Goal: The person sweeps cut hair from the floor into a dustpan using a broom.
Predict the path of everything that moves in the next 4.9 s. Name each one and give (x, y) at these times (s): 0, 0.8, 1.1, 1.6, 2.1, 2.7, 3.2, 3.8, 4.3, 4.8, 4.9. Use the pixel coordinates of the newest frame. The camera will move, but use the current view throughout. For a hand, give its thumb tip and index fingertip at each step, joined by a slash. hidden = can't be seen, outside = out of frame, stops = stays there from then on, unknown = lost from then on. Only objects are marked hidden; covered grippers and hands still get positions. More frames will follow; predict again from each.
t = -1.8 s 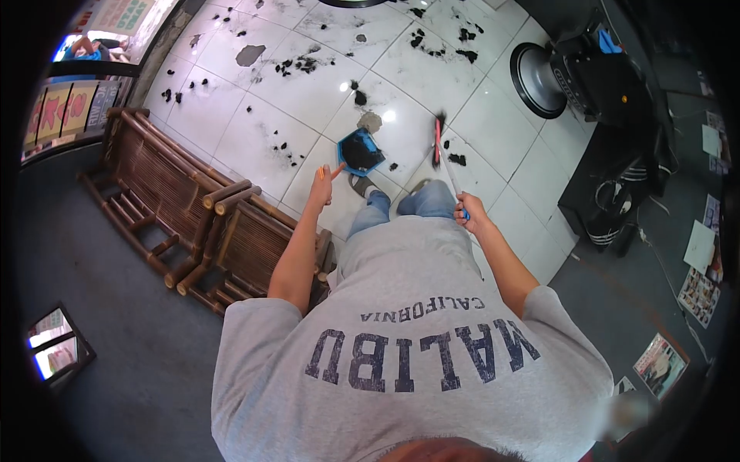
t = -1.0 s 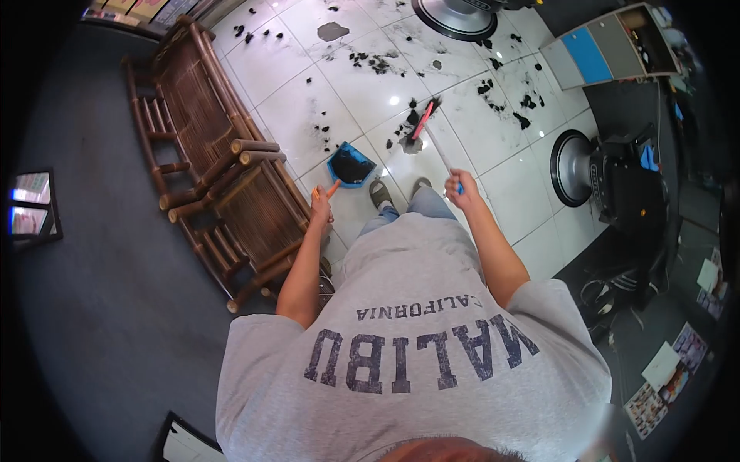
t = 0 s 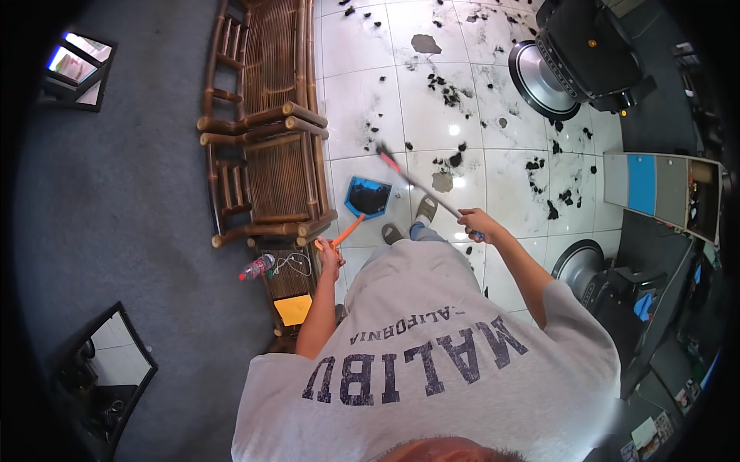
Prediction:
broom with red head and gray handle: (395, 166) (382, 157) (326, 161) (371, 128) (368, 202) (397, 127) (354, 97) (444, 117) (491, 130) (440, 101) (440, 102)
blue dustpan with orange handle: (368, 198) (347, 207) (345, 210) (343, 205) (322, 174) (334, 155) (366, 159) (379, 148) (400, 129) stops
left hand: (320, 235)/(333, 241) (306, 237)/(320, 244) (306, 238)/(319, 245) (310, 249)/(325, 253) (284, 236)/(301, 236) (289, 222)/(306, 223) (309, 209)/(326, 214) (328, 167)/(339, 181) (360, 119)/(358, 135) (379, 112)/(374, 119) (380, 113)/(375, 119)
right hand: (459, 220)/(455, 216) (445, 190)/(449, 190) (380, 182)/(386, 185) (424, 140)/(431, 140) (428, 168)/(430, 168) (453, 131)/(459, 131) (389, 111)/(397, 111) (497, 159)/(507, 167) (489, 180)/(488, 180) (421, 177)/(426, 173) (418, 175)/(424, 170)

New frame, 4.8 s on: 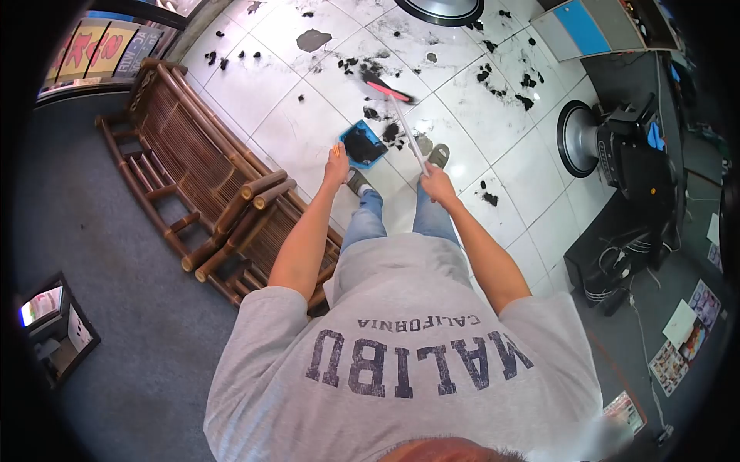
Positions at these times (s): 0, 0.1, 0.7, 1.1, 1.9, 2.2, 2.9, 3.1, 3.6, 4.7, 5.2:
broom with red head and gray handle: (390, 94) (388, 93) (420, 114) (395, 113) (415, 111) (368, 120) (387, 121) (411, 124) (390, 130) (325, 125) (311, 91)
blue dustpan with orange handle: (362, 146) (364, 146) (366, 152) (361, 151) (356, 150) (355, 148) (357, 148) (356, 149) (356, 149) (327, 148) (318, 148)
left hand: (341, 144)/(339, 151) (343, 144)/(340, 150) (334, 153)/(333, 159) (332, 152)/(330, 156) (334, 147)/(333, 156) (333, 147)/(332, 156) (335, 143)/(332, 149) (332, 142)/(331, 151) (335, 142)/(334, 154) (298, 144)/(307, 155) (291, 180)/(303, 190)
right hand: (426, 177)/(424, 168) (419, 175)/(419, 164) (448, 206)/(446, 195) (430, 216)/(431, 205) (430, 193)/(433, 181) (427, 205)/(428, 195) (411, 195)/(409, 190) (437, 217)/(441, 206) (410, 187)/(409, 188) (383, 190)/(386, 179) (376, 133)/(375, 129)

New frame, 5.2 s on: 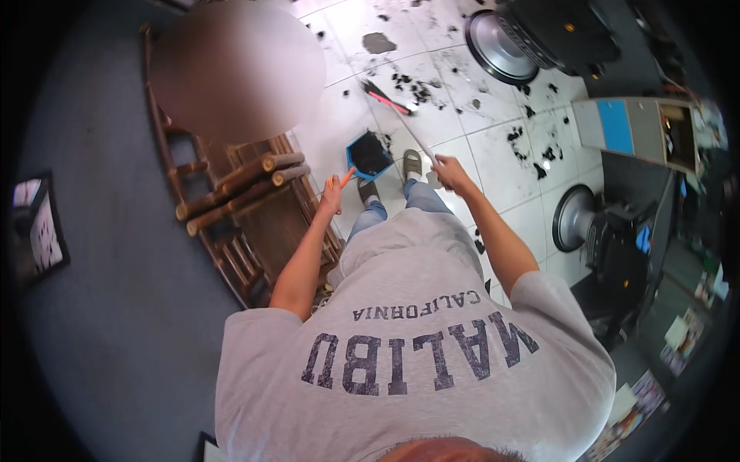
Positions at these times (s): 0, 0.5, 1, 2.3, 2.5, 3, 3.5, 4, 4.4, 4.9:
broom with red head and gray handle: (390, 104) (327, 82) (388, 120) (373, 90) (408, 79) (463, 69) (461, 45) (410, 57) (400, 60) (399, 54)
blue dustpan with orange handle: (370, 156) (359, 158) (364, 180) (364, 142) (357, 132) (370, 106) (402, 80) (394, 79) (385, 81) (379, 83)
left hand: (335, 175)/(340, 187) (340, 224)/(353, 229) (336, 244)/(350, 246) (316, 201)/(331, 205) (313, 180)/(326, 187) (332, 108)/(334, 124) (361, 77)/(362, 94) (357, 71)/(360, 87) (353, 67)/(356, 82) (339, 66)/(346, 83)
right hand: (432, 167)/(430, 162) (375, 119)/(373, 115) (484, 137)/(467, 131) (439, 109)/(436, 109) (486, 119)/(479, 114) (501, 154)/(501, 149) (478, 120)/(480, 114) (456, 136)/(454, 130) (434, 138)/(436, 132) (432, 131)/(432, 126)

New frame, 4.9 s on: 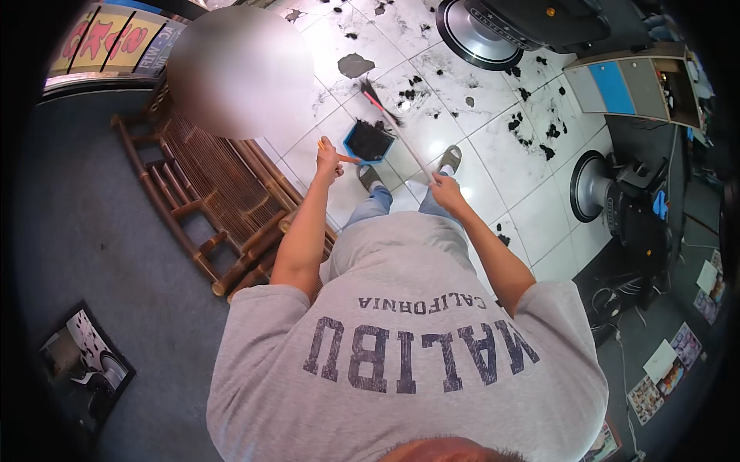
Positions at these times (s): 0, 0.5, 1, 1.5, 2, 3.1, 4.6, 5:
broom with red head and gray handle: (380, 109) (343, 133) (342, 119) (360, 123) (364, 94) (339, 86) (323, 94) (299, 104)
blue dustpan with orange handle: (369, 141) (358, 147) (349, 147) (326, 146) (311, 157) (315, 130) (301, 132) (285, 141)
left hand: (324, 136)/(336, 149) (316, 147)/(325, 159) (313, 141)/(318, 154) (293, 150)/(302, 159) (272, 164)/(286, 173) (275, 145)/(289, 154) (264, 144)/(274, 155) (253, 143)/(264, 153)
right hand: (434, 187)/(433, 177) (413, 201)/(411, 191) (420, 206)/(419, 193) (418, 195)/(417, 185) (410, 168)/(412, 157) (384, 132)/(385, 125) (351, 151)/(351, 146) (360, 191)/(364, 180)

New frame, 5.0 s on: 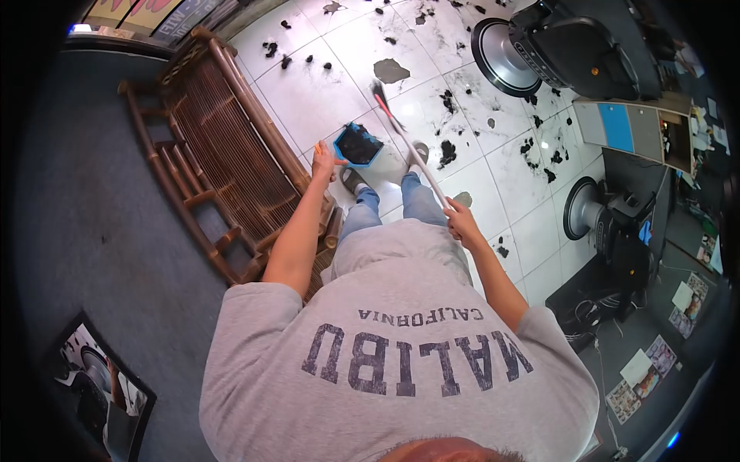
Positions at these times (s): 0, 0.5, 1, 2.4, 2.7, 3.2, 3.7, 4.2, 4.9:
broom with red head and gray handle: (387, 112) (377, 138) (352, 115) (324, 108) (353, 151) (298, 63) (301, 41) (319, 17) (302, 67)
blue dustpan with orange handle: (357, 146) (319, 155) (314, 174) (353, 198) (352, 193) (326, 147) (306, 97) (300, 88) (278, 98)
left hand: (322, 141)/(328, 153) (296, 172)/(304, 174) (284, 197)/(301, 203) (361, 253)/(375, 245) (366, 257)/(380, 248) (337, 208)/(353, 201) (299, 157)/(317, 156) (273, 121)/(292, 130) (256, 108)/(274, 120)
right hand: (444, 210)/(443, 199) (394, 163)/(401, 168) (414, 149)/(409, 146) (389, 81)/(392, 83) (382, 98)/(384, 96) (360, 27)/(360, 31) (361, 18)/(359, 26) (369, 44)/(371, 45) (347, 94)/(351, 93)

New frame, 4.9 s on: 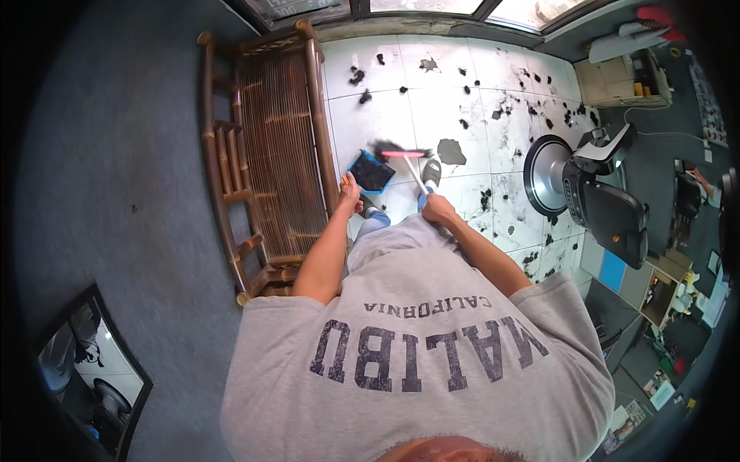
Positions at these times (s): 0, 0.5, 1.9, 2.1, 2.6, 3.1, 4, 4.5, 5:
broom with red head and gray handle: (404, 155) (404, 151) (430, 65) (429, 95) (396, 66) (395, 105) (358, 105) (405, 114) (406, 174)
blue dustpan with orange handle: (370, 172) (371, 174) (384, 150) (384, 149) (384, 148) (380, 149) (384, 156) (392, 179) (383, 228)
left hand: (347, 171)/(357, 189) (342, 170)/(351, 188) (356, 178)/(356, 186) (357, 178)/(357, 186) (352, 184)/(360, 191) (351, 178)/(358, 186) (370, 205)/(377, 214) (371, 240)/(378, 243) (364, 275)/(371, 276)
right hand: (431, 206)/(432, 201) (434, 201)/(434, 199) (464, 113)/(464, 111) (457, 143)/(457, 142) (439, 109)/(438, 108) (477, 139)/(467, 132) (416, 133)/(413, 132) (480, 146)/(467, 138) (439, 219)/(439, 215)

